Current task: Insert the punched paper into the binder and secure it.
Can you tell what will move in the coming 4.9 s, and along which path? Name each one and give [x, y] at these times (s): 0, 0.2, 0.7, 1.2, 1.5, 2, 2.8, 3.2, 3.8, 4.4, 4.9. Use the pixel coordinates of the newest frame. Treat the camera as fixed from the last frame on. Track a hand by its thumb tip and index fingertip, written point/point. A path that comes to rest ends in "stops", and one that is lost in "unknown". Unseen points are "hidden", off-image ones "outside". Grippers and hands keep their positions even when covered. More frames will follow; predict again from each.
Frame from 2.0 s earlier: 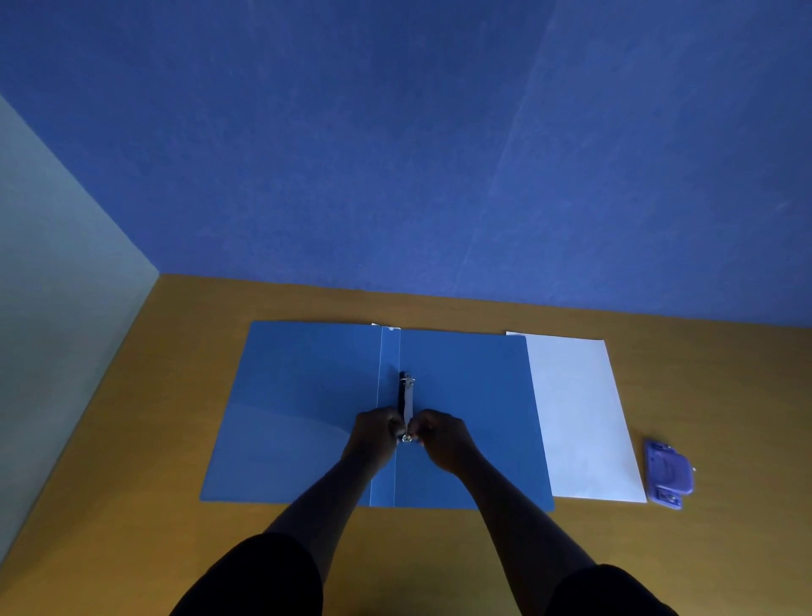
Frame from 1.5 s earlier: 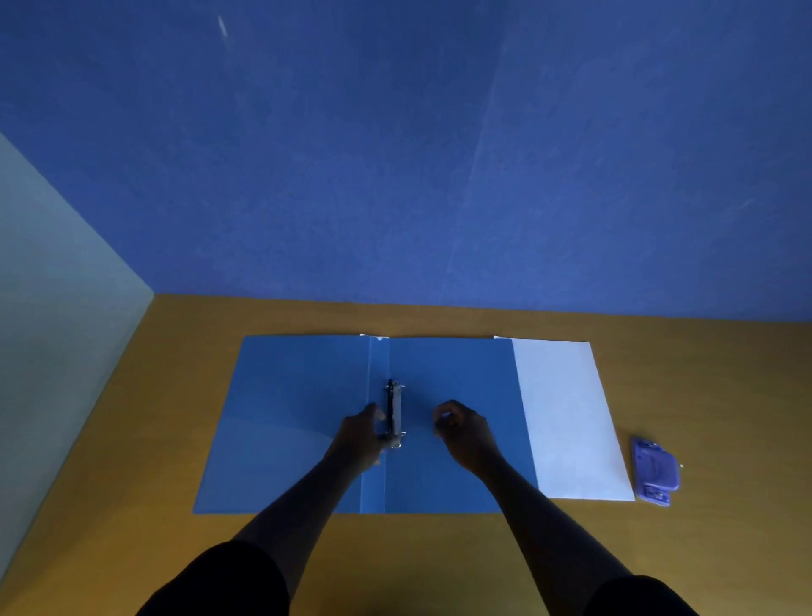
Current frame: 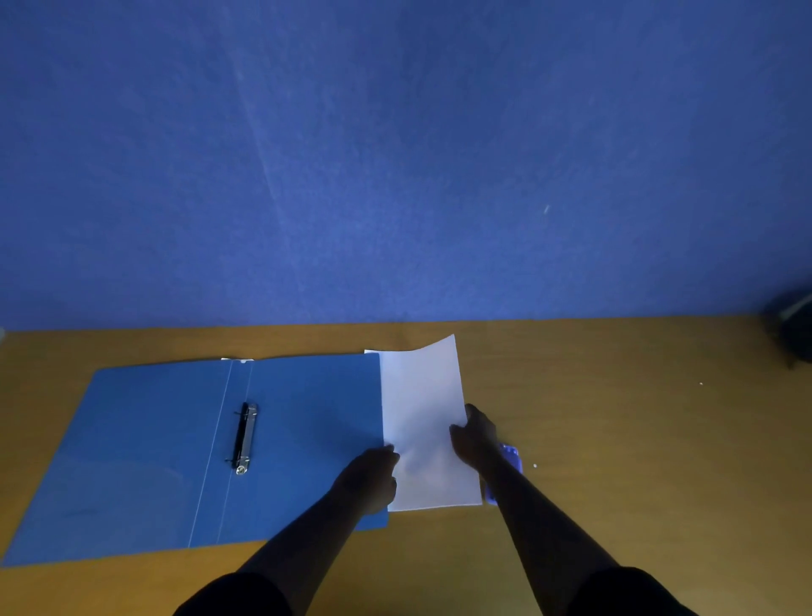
white punched paper sheets: [425, 427] [433, 420] [425, 408] [318, 435] [288, 441] [293, 435] [284, 431] [291, 431] [292, 430] [299, 436] [299, 439]
left hand: [389, 469]/[396, 442] [382, 464]/[388, 440] [357, 442]/[360, 450] [253, 476]/[253, 481] [225, 484]/[230, 482] [227, 470]/[241, 445] [220, 469]/[234, 446] [227, 470]/[241, 451] [240, 445]/[250, 409] [246, 446]/[257, 403] [218, 435]/[235, 414]
right hand: [458, 429]/[453, 417] [477, 423]/[468, 409] [477, 410]/[471, 393] [370, 440]/[374, 420] [339, 442]/[344, 425] [338, 433]/[346, 418] [320, 424]/[324, 413] [325, 423]/[332, 413] [325, 421]/[331, 412] [334, 430]/[336, 426] [360, 445]/[364, 425]

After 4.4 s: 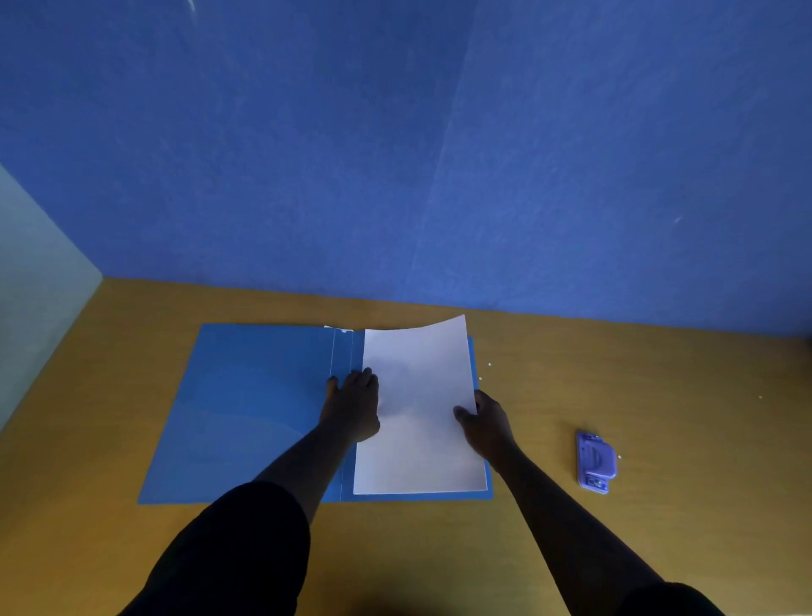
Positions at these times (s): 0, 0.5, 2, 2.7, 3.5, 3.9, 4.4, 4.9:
left hand: [366, 413]/[370, 374] [348, 400]/[358, 382] [350, 428]/[351, 427] [351, 419]/[351, 423] [356, 435]/[362, 411] [350, 446]/[359, 416] [362, 438]/[363, 407] [410, 425]/[407, 410]
right hand: [456, 407]/[456, 403] [473, 423]/[471, 405] [375, 421]/[366, 427] [365, 410]/[369, 421] [400, 412]/[400, 403] [454, 444]/[482, 435] [478, 449]/[472, 442] [439, 454]/[440, 441]

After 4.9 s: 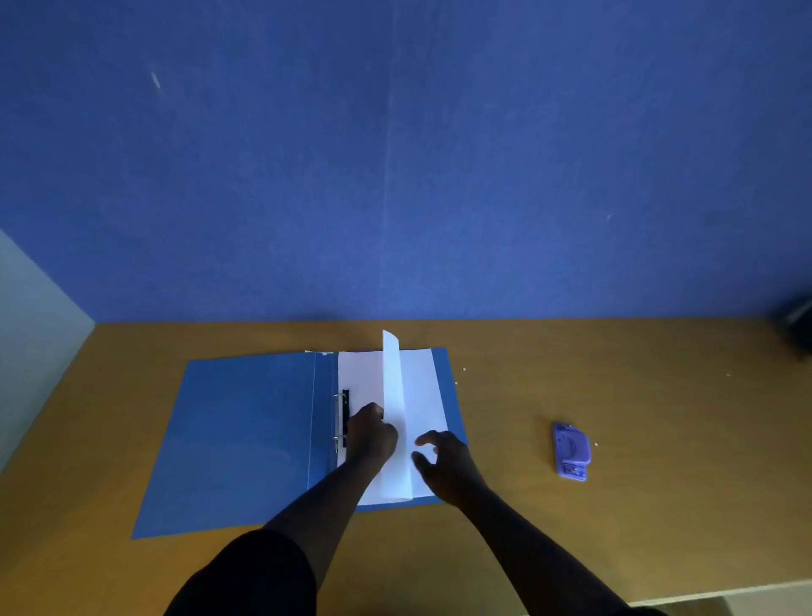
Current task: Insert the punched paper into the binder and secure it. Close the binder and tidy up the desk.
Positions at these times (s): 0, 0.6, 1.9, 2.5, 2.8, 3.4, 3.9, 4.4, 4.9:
blue ring binder: [315, 434] [315, 434] [315, 434] [315, 434] [315, 434] [315, 434] [321, 431] [325, 428] [392, 409]
white punched paper sheets: [392, 423] [381, 422] [386, 419] [369, 422] [387, 425] stops
left hand: [385, 429]/[383, 416] [318, 431]/[319, 409] [360, 420]/[340, 435] [351, 414]/[352, 396] [351, 423]/[355, 418] [275, 471]/[237, 492] [238, 498]/[227, 503] [281, 492]/[274, 477] [384, 502]/[375, 477]
right hand: [414, 454]/[416, 442] [452, 459]/[449, 459] [448, 451]/[431, 437] [394, 438]/[382, 435] [419, 416]/[432, 407] [436, 461]/[449, 436] [404, 474]/[402, 435] [406, 471]/[402, 438] [465, 391]/[441, 414]

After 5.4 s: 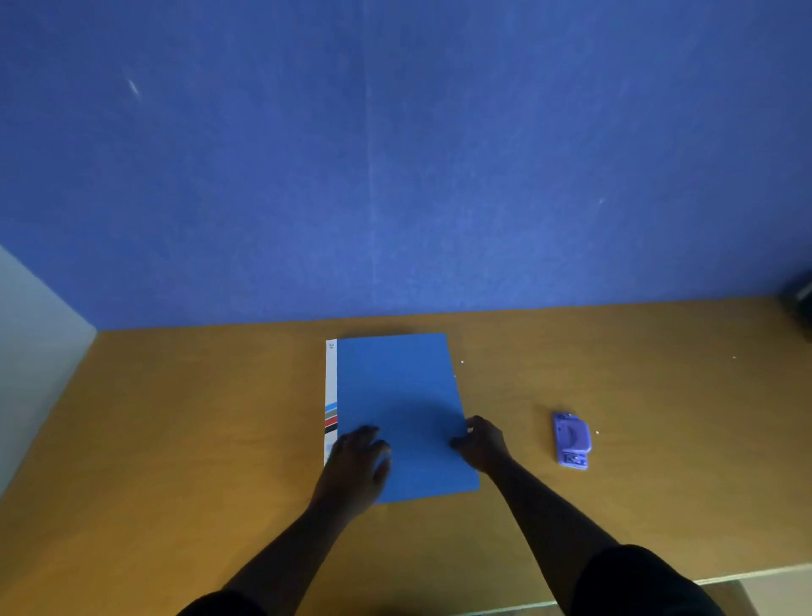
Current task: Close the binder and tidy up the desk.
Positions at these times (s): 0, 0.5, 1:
blue ring binder: [398, 417] [399, 419] [461, 406]
left hand: [386, 462]/[385, 451] [342, 451]/[329, 444] [406, 436]/[389, 423]
right hand: [454, 444]/[463, 433] [467, 438]/[467, 438] [528, 430]/[525, 431]

